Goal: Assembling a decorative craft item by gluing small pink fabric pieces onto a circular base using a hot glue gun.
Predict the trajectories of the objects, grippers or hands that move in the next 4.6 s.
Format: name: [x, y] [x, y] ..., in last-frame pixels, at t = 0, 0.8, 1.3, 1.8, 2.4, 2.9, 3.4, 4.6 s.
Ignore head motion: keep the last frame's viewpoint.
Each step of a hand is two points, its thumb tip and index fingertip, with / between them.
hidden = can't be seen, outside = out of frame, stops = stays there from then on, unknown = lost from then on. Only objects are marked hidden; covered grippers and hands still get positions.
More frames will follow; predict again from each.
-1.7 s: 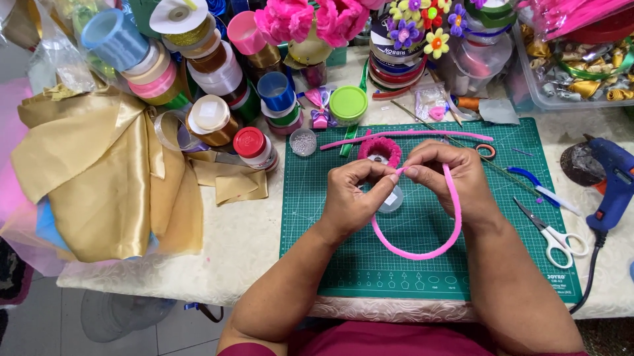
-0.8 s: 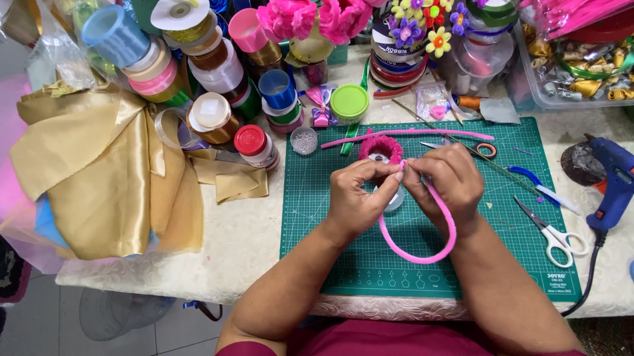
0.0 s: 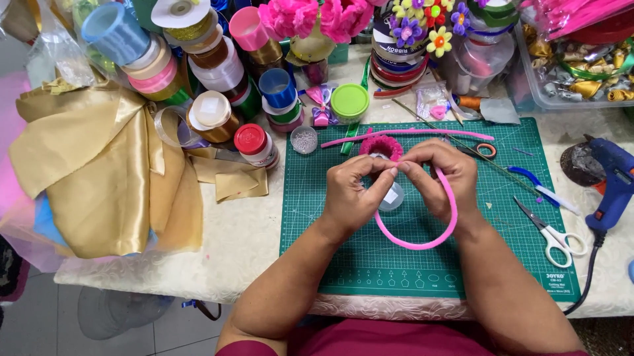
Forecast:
light pink pipe cleaner: [419, 246] [412, 240] [414, 245] [417, 239] [413, 238] [398, 211] [397, 174] [417, 227]
left hand: [395, 169]/[399, 166] [397, 164]/[400, 157] [397, 166]/[401, 160] [395, 164]/[399, 158] [393, 162]/[398, 157] [383, 158]/[391, 154] [387, 160]/[399, 161] [415, 232]/[418, 231]
right hand: [400, 161]/[398, 163] [403, 155]/[401, 155] [407, 156]/[408, 155] [402, 155]/[401, 159] [401, 154]/[402, 154] [446, 130]/[438, 120] [398, 173]/[395, 173] [422, 218]/[419, 222]

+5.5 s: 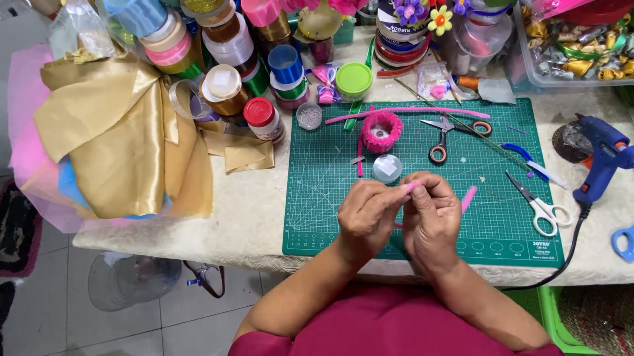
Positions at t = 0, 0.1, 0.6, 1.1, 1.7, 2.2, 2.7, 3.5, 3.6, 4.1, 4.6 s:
light pink pipe cleaner: [412, 186] [404, 183] [407, 185] [401, 190] [407, 185] [397, 192] [398, 191] [395, 193] [394, 193] [398, 193] [412, 196]
left hand: [405, 192]/[408, 189] [394, 183]/[400, 182] [399, 189]/[401, 190] [388, 180]/[393, 186] [397, 187]/[401, 186] [391, 188]/[389, 190] [395, 191]/[395, 189] [393, 192]/[392, 194] [389, 192]/[388, 193] [394, 194]/[394, 190] [408, 203]/[406, 196]
right hand: [412, 184]/[411, 191] [404, 184]/[403, 186] [413, 179]/[409, 183] [400, 193]/[398, 190] [406, 186]/[404, 187] [403, 188]/[398, 191] [404, 184]/[401, 191] [405, 189]/[400, 193] [401, 191]/[400, 185] [402, 190]/[400, 193] [420, 190]/[414, 196]

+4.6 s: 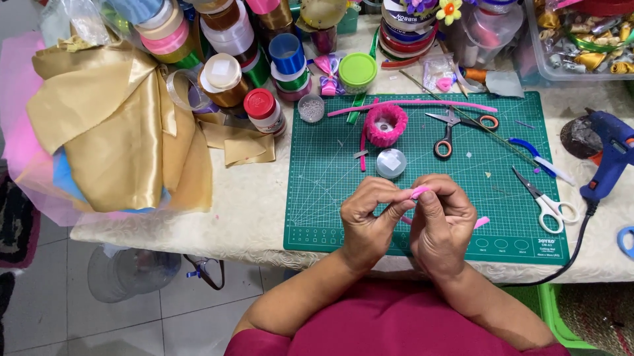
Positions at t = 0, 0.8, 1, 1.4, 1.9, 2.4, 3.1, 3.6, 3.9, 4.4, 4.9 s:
light pink pipe cleaner: [418, 192] [412, 190] [414, 194] [404, 190] [399, 201] [411, 192] [398, 193] [407, 194] [411, 195] [402, 189] [403, 192]
left hand: [414, 199]/[411, 192] [410, 195]/[404, 189] [412, 200]/[407, 193] [400, 191]/[398, 191] [397, 200]/[397, 198] [411, 195]/[408, 187] [399, 190]/[395, 187] [401, 199]/[399, 188] [407, 199]/[403, 187] [400, 190]/[397, 190] [401, 192]/[400, 190]
right hand: [426, 186]/[420, 192] [418, 186]/[414, 189] [418, 189]/[414, 193] [404, 195]/[403, 187] [405, 197]/[401, 201] [419, 185]/[414, 189] [399, 193]/[399, 189] [416, 191]/[414, 192] [420, 192]/[415, 195] [405, 191]/[404, 191] [411, 188]/[406, 193]

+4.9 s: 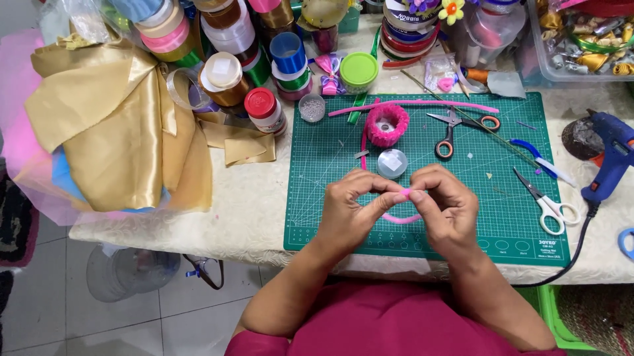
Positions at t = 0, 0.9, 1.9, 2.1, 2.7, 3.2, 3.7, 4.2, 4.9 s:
light pink pipe cleaner: [404, 193] [393, 180] [388, 185] [388, 187] [388, 201] [391, 184] [389, 211] [391, 188] [385, 231]
left hand: [402, 193]/[402, 191] [395, 182]/[395, 180] [387, 188]/[385, 185] [383, 188]/[383, 189] [383, 199]/[381, 203] [398, 186]/[399, 189] [385, 216]/[380, 221] [402, 190]/[403, 186] [383, 237]/[379, 236]
right hand: [413, 189]/[408, 194] [405, 182]/[403, 181] [403, 182]/[402, 187] [401, 185]/[399, 186] [389, 203]/[387, 195] [397, 189]/[395, 181] [395, 211]/[386, 203] [396, 192]/[393, 182] [386, 232]/[379, 227]

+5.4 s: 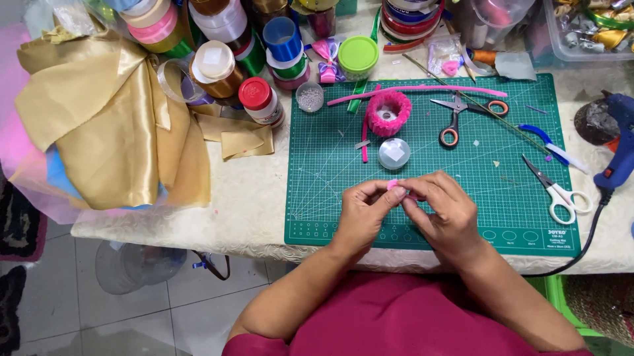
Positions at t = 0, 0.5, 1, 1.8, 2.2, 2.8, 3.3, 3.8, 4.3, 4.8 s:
light pink pipe cleaner: [393, 186] [390, 218] [396, 188] [390, 216] [397, 192] [402, 200] [401, 201] [408, 197] [401, 207] [408, 200]
left hand: [405, 188]/[407, 185] [390, 223]/[382, 226] [408, 191]/[407, 187] [394, 225]/[387, 225] [411, 196]/[409, 191] [406, 210]/[403, 205] [404, 209]/[402, 210] [411, 205]/[408, 204] [403, 212]/[399, 219] [402, 198]/[403, 192]
right hand: [399, 191]/[397, 182] [397, 217]/[386, 210] [405, 194]/[402, 185] [396, 224]/[390, 218] [405, 202]/[403, 191] [404, 207]/[401, 195] [411, 203]/[402, 193] [409, 201]/[406, 189] [408, 211]/[400, 201] [407, 207]/[406, 193]

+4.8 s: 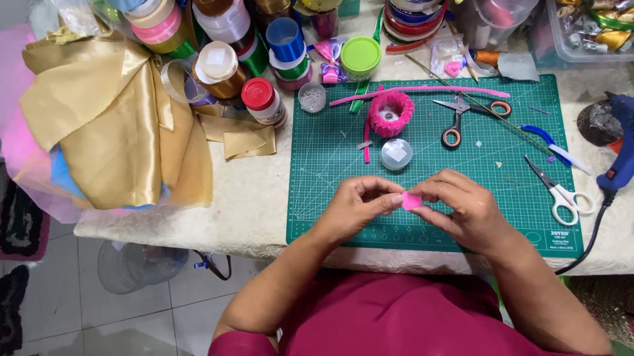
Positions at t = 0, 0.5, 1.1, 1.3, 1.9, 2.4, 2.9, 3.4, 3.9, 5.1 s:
light pink pipe cleaner: [410, 201] [406, 209] [410, 208] [408, 212] [409, 207] [408, 208] [371, 199] [350, 188] [366, 177] [380, 179]
blue hot glue gun: [624, 139] [624, 139] [624, 139] [624, 139] [624, 139] [624, 139] [624, 139] [618, 129] [445, 124] [411, 117]
left hand: [403, 199]/[405, 193] [401, 211]/[400, 204] [406, 215]/[405, 194] [408, 220]/[409, 200] [407, 212]/[412, 211] [406, 210]/[410, 210] [368, 200]/[371, 198] [345, 189]/[346, 185] [362, 176]/[364, 175] [375, 180]/[377, 177]
right hand: [409, 207]/[407, 193] [409, 216]/[405, 200] [411, 216]/[407, 201] [412, 218]/[409, 206] [406, 219]/[407, 207] [403, 215]/[405, 208] outside [632, 154]/[613, 176] [474, 185]/[470, 182] [453, 181]/[479, 200]

